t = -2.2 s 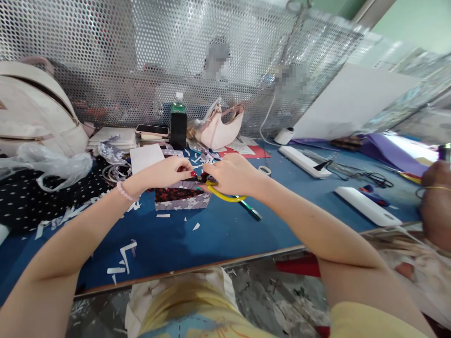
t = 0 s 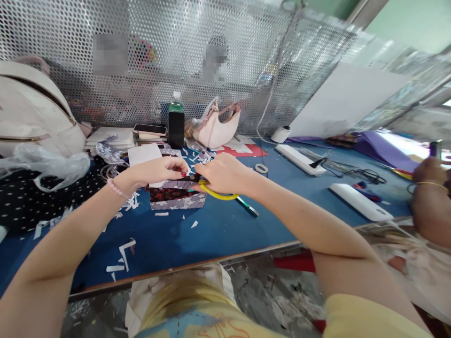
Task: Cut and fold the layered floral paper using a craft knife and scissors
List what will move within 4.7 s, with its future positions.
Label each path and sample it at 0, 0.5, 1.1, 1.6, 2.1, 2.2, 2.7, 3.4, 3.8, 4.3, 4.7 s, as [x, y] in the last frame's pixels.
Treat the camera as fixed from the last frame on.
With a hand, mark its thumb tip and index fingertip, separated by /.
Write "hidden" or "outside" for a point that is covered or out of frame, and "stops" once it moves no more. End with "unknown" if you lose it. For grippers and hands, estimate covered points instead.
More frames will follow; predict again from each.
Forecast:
layered purple floral paper: [177, 195] [177, 194] [179, 195] [179, 195] [178, 195] [179, 194] [177, 193] [176, 190] [167, 205] [183, 207] [184, 212]
yellow and red scissors: [206, 185] [204, 186] [208, 187] [211, 186] [206, 188] [205, 188] [202, 188] [212, 178] [208, 184] [216, 170] [216, 168]
left hand: [186, 177]/[183, 177] [187, 177]/[183, 177] [185, 177]/[182, 175] [186, 175]/[184, 174] [187, 175]/[186, 175] [188, 175]/[185, 175] [182, 170]/[180, 168] [169, 159]/[178, 168] [161, 207]/[174, 195] [178, 181]/[185, 182] [185, 189]/[191, 192]
right hand: [191, 185]/[203, 172] [188, 186]/[199, 172] [193, 188]/[202, 172] [199, 189]/[209, 175] [190, 187]/[202, 173] [191, 187]/[203, 173] [186, 189]/[198, 172] [196, 175]/[205, 176] [195, 179]/[203, 182] [213, 171]/[215, 167] [224, 171]/[224, 169]

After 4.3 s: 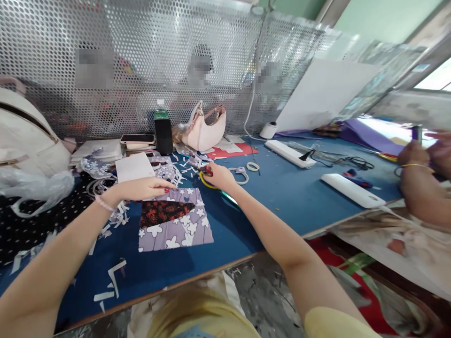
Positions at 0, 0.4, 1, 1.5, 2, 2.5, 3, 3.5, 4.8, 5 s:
layered purple floral paper: [175, 219] [177, 224] [178, 226] [179, 230] [179, 232] [173, 252] [171, 255] stops
green craft knife: [230, 199] [230, 199] [207, 197] [207, 196] [208, 196] [209, 195] [211, 213] [213, 213] [209, 217] [209, 215]
left hand: [167, 192]/[175, 192] [176, 199]/[183, 201] [165, 207]/[171, 200] [167, 213]/[173, 202] [167, 213]/[173, 203] [167, 225]/[176, 212] [166, 230]/[177, 214] stops
right hand: [204, 176]/[206, 172] [215, 175]/[215, 174] [209, 198]/[206, 200] [189, 194]/[188, 198] [193, 192]/[194, 198] [195, 184]/[187, 188] [190, 221]/[196, 231] [191, 223]/[204, 230] [189, 225]/[198, 234] [190, 225]/[198, 232]

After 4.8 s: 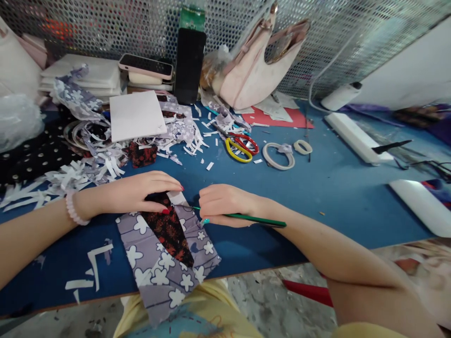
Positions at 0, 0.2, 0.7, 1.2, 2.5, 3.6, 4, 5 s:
green craft knife: [241, 216] [242, 214] [248, 214] [257, 209] [253, 214] [242, 214] [249, 210] [229, 191]
right hand: [204, 220]/[211, 227] [206, 220]/[212, 226] [205, 218]/[220, 225] [216, 217]/[223, 224] [208, 223]/[220, 228] [199, 226]/[208, 231] [205, 221]/[210, 227] [182, 212]/[211, 208]

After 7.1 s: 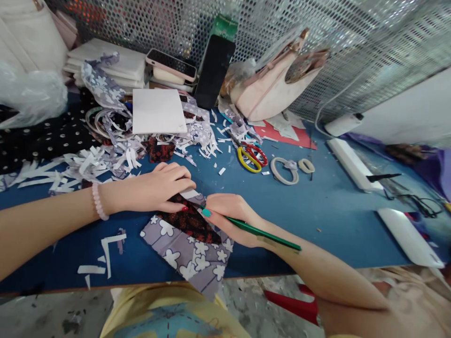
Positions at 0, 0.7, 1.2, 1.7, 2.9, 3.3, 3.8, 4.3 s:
layered purple floral paper: [189, 237] [184, 244] [182, 247] hidden [180, 246] stops
green craft knife: [249, 228] [253, 208] [259, 207] [276, 204] [268, 209] [268, 210] [270, 209] [279, 209]
left hand: [185, 205]/[190, 192] [185, 211]/[198, 196] [185, 212]/[199, 197] unknown
right hand: [205, 211]/[225, 226] [218, 218]/[211, 212] [218, 212]/[217, 218] [231, 209]/[226, 214] [225, 209]/[223, 216] [228, 211]/[222, 217] [227, 208]/[227, 216] [230, 212]/[224, 213]

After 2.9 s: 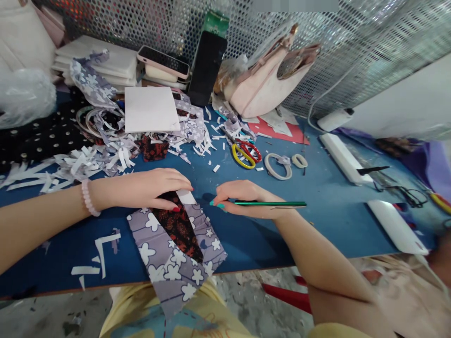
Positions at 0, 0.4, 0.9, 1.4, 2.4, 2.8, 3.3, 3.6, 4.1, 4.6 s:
green craft knife: [259, 204] [260, 205] [262, 204] [269, 204] [275, 192] [262, 200] [251, 203] [248, 203] [259, 203] [251, 203]
right hand: [218, 205]/[217, 212] [221, 208]/[216, 213] [220, 204]/[221, 213] [223, 209]/[217, 210] [231, 200]/[230, 205] [220, 207]/[218, 210] [210, 208]/[205, 210] [208, 206]/[208, 211] [214, 202]/[222, 211] [210, 204]/[217, 212]

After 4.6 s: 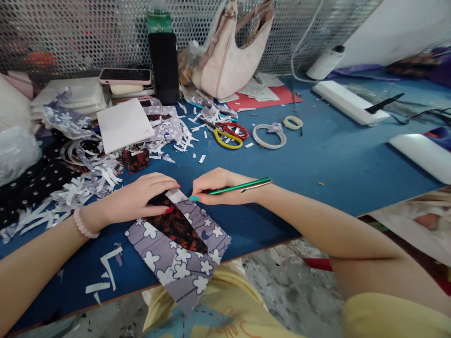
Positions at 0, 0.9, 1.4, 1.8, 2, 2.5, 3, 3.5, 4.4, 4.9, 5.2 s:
green craft knife: [233, 188] [225, 203] [230, 187] [233, 195] [229, 178] [231, 177] [242, 179] [249, 172] [247, 176] stops
left hand: [171, 210]/[181, 191] [169, 206]/[179, 190] [168, 201]/[178, 190] stops
right hand: [194, 200]/[204, 205] [201, 187]/[203, 223] [206, 182]/[203, 223] [204, 185]/[209, 223] [204, 179]/[204, 209] [208, 176]/[215, 204] [221, 211]/[218, 210] [230, 204]/[222, 206] [224, 209]/[224, 211] [222, 207]/[222, 210] [221, 208]/[226, 209]

